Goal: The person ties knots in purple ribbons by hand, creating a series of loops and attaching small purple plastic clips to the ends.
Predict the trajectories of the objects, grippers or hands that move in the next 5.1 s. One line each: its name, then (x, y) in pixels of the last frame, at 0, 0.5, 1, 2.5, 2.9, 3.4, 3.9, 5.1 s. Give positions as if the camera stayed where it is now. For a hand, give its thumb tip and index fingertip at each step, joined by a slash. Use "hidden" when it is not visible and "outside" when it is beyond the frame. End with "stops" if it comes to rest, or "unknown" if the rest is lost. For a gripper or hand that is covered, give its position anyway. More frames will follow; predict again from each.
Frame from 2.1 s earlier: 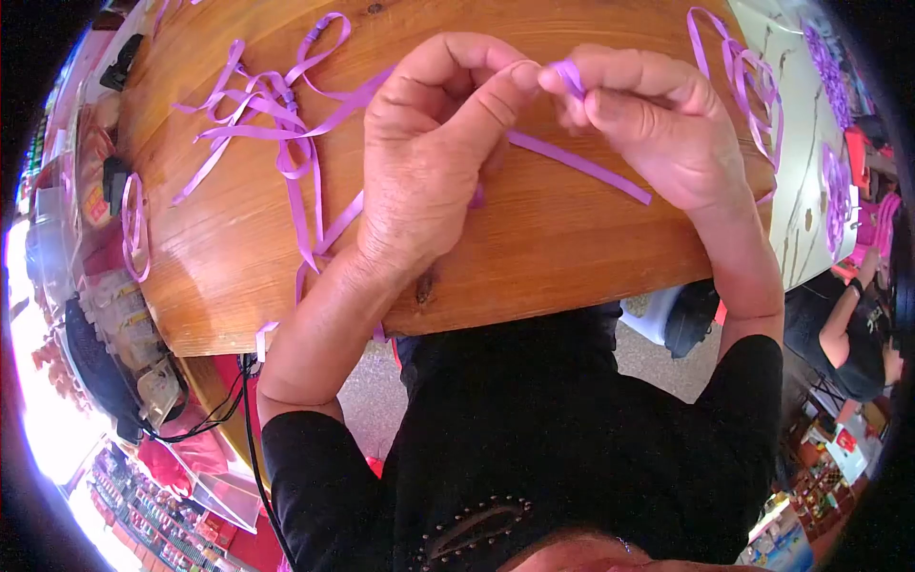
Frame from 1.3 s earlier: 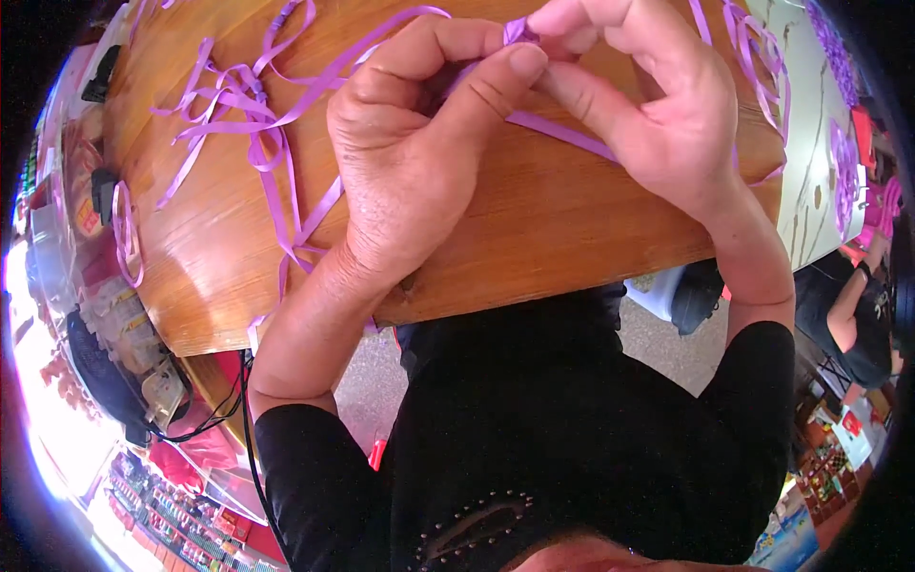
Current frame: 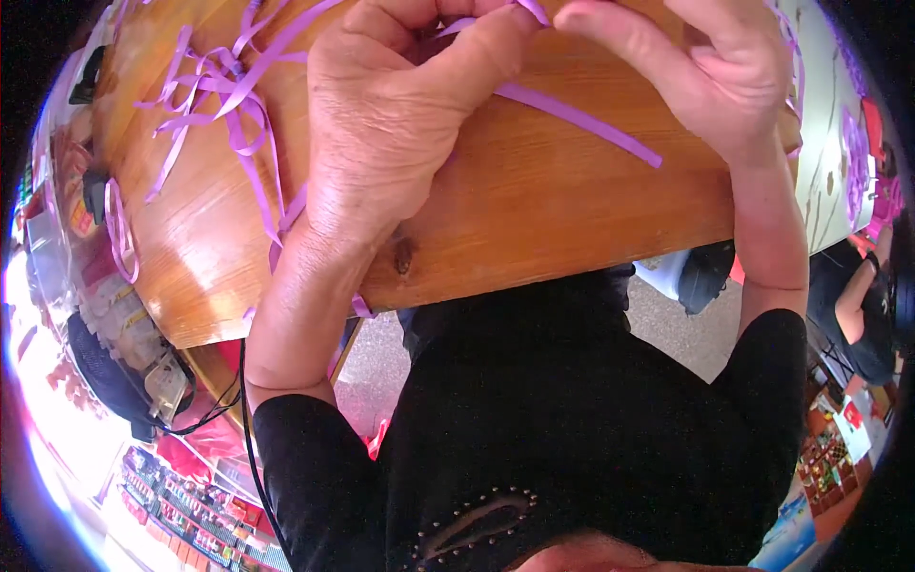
purple ribbon with plastic clips: (532, 10) outside (532, 4) (543, 20) (544, 21) (556, 41) (576, 17) (547, 9)
left hand: (531, 19)/(523, 21) (495, 5)/outside (504, 16)/(518, 0) (518, 34)/(528, 22) (539, 48)/(538, 33) (546, 56)/(546, 44) (536, 40)/(538, 15) (450, 17)/outside
right hand: (578, 25)/outside (585, 25)/(580, 23) (566, 24)/(562, 29) (607, 10)/outside (622, 17)/outside (601, 31)/(604, 15) (628, 11)/(631, 9) (618, 33)/(636, 1)

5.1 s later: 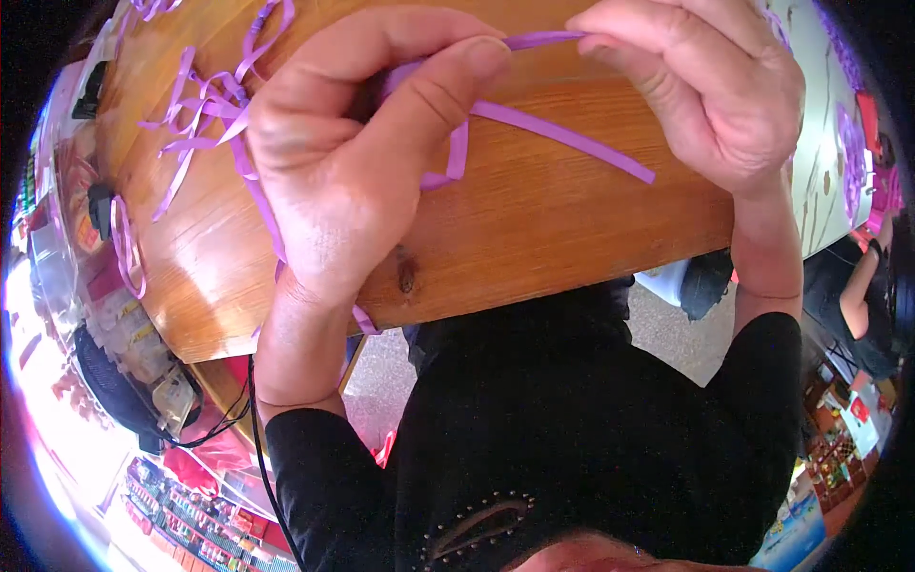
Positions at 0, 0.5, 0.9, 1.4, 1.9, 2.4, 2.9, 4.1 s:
purple ribbon with plastic clips: (536, 39) outside outside (337, 74) outside outside (229, 31) (539, 95)
left hand: (443, 49)/(446, 21) (399, 18)/outside (447, 24)/(433, 13) (586, 144)/(576, 120) (248, 35)/(259, 29) (68, 274)/(83, 250) (96, 331)/(107, 318) (316, 47)/(354, 35)

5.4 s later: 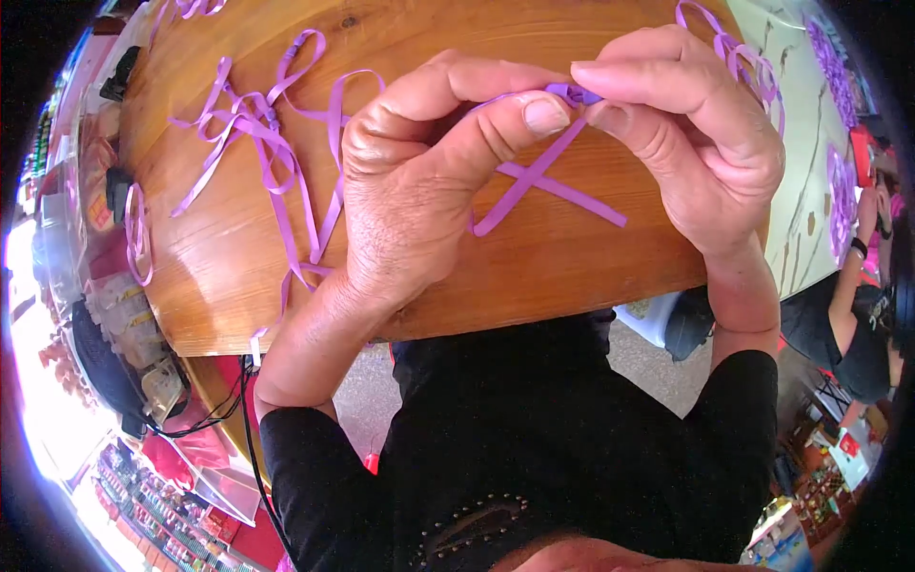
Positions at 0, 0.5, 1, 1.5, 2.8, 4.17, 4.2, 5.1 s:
purple ribbon with plastic clips: (572, 97) (578, 108) (571, 122) (572, 116) (570, 131) (564, 155) (556, 157) (571, 183)
left hand: (551, 112)/(545, 78) (552, 130)/(547, 106) (540, 124)/(535, 99) (546, 139)/(544, 109) (539, 167)/(544, 148) (543, 181)/(546, 163) (543, 184)/(544, 167) (556, 217)/(540, 183)
right hand: (601, 112)/(587, 79) (607, 129)/(598, 90) (600, 151)/(592, 112) (599, 137)/(593, 96) (593, 156)/(584, 106) (584, 173)/(558, 139) (581, 176)/(554, 143) (566, 222)/(559, 189)

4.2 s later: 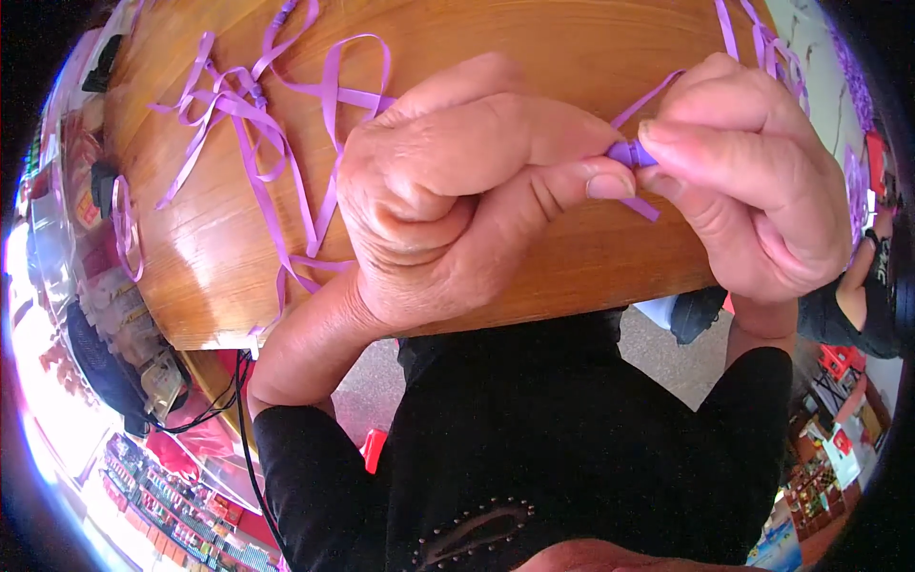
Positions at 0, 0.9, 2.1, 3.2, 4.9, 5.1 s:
purple ribbon with plastic clips: (631, 153) (656, 191) (629, 100) (617, 99) (636, 157) (640, 198)
left hand: (606, 182)/(611, 163) (620, 225)/(612, 185) (569, 123)/(584, 98) (563, 120)/(576, 92) (609, 202)/(615, 133) (574, 210)/(604, 173)
right hand: (655, 180)/(642, 140) (649, 245)/(654, 207) (655, 122)/(639, 53) (637, 122)/(636, 70) (626, 196)/(621, 106) (634, 241)/(634, 160)

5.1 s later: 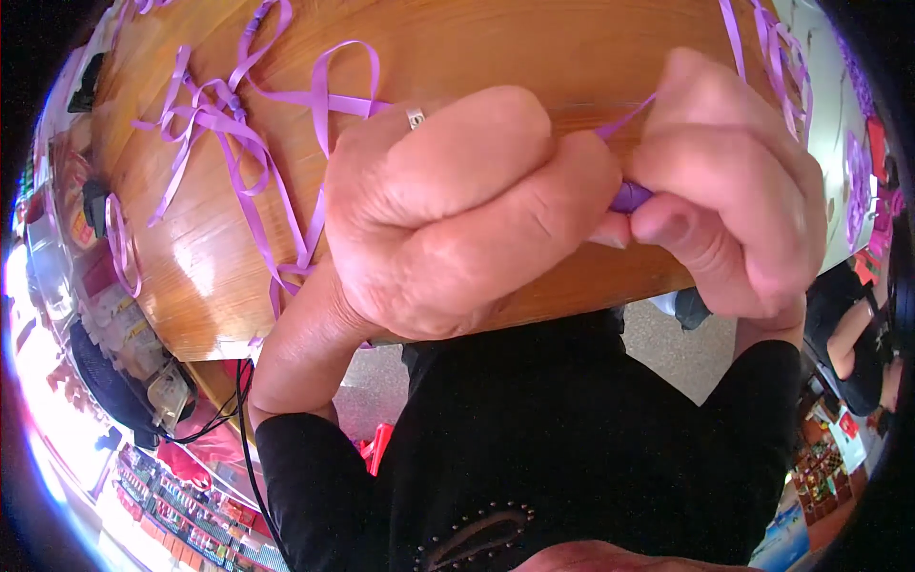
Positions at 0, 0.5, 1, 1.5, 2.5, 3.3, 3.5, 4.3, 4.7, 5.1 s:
purple ribbon with plastic clips: (629, 196) (624, 160) (615, 118) outside (687, 176) (830, 141) stops
purple ribbon with plastic clips: (350, 104) (350, 104) (350, 104) (350, 104) (350, 104) (350, 104) (350, 104) (349, 126) (538, 80) (614, 103)
left hand: (560, 210)/(588, 173) (557, 181)/(569, 180) (562, 158)/(554, 102) (516, 61)/(511, 55) (476, 78)/(475, 22) outside (119, 37)/(137, 19) (648, 164)/(643, 141) outside (594, 84)/(595, 55)
right hand: (623, 246)/(620, 158) (649, 266)/(603, 206) (698, 94)/(670, 165) outside (555, 126)/(542, 106) (832, 113)/(841, 101) (682, 81)/(689, 44) (687, 135)/(688, 131) (682, 102)/(661, 76) (647, 72)/(613, 29)

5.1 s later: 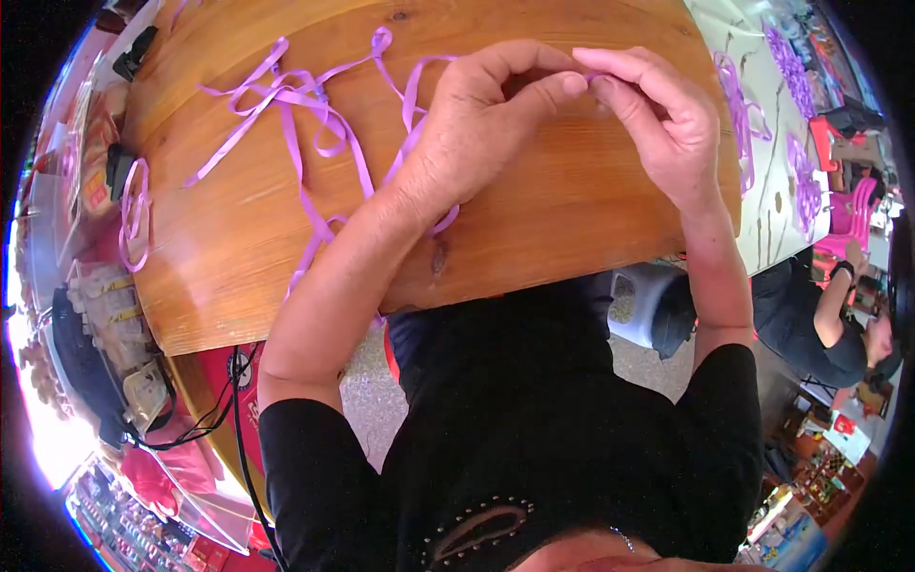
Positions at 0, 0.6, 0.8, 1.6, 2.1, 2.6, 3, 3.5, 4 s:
purple ribbon with plastic clips: (589, 77) (573, 106) (598, 106) (579, 58) (556, 58) (560, 68) (548, 80) (549, 63) (559, 70)
left hand: (576, 87)/(576, 75) (552, 88)/(554, 84) (585, 93)/(584, 89) (549, 72)/(552, 60) (553, 79)/(550, 75) (550, 75)/(556, 70) (536, 78)/(538, 82) (547, 66)/(546, 66) (540, 66)/(546, 56)
right hand: (605, 81)/(585, 56) (595, 120)/(590, 109) (624, 122)/(597, 115) (603, 94)/(571, 45) (567, 94)/(557, 58) (579, 87)/(565, 59) (592, 86)/(572, 59) (588, 84)/(595, 61) (592, 77)/(583, 71)

